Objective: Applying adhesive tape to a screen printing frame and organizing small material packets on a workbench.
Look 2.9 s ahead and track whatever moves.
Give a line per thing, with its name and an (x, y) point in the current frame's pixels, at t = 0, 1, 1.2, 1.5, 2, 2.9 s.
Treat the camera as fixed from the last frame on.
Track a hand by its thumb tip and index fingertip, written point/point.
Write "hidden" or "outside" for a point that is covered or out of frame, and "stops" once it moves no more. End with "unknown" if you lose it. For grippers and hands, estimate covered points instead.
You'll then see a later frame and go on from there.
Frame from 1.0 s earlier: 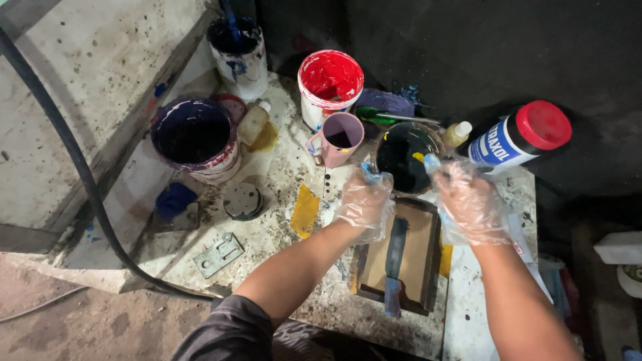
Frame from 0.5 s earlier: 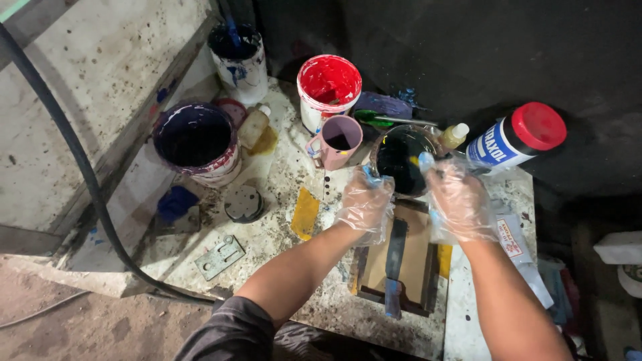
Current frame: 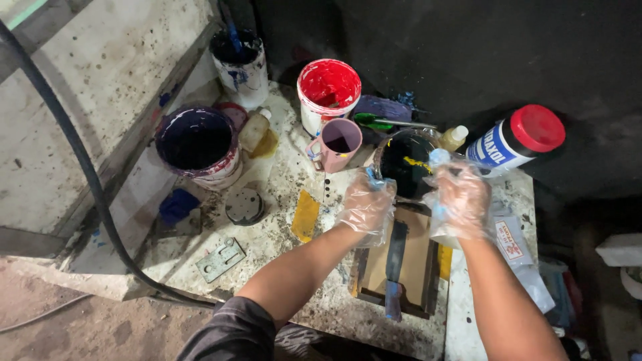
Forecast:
ink-stained spatula with yellow marks: (421, 164) (422, 180) (438, 173) (449, 177) (450, 178) (477, 197)
small tub of black ink: (408, 165) (406, 163) (407, 161) (399, 156) (401, 153) (405, 158)
left hand: (388, 185)/(378, 186) (365, 168)/(375, 178) (389, 181)/(379, 183) (391, 175)/(378, 178) (383, 177)/(385, 185) (353, 171)/(360, 173)
right hand: (433, 175)/(442, 170) (437, 179)/(446, 166) (469, 193)/(467, 181) (476, 187)/(491, 174) (489, 177)/(509, 194) (526, 218)/(519, 224)

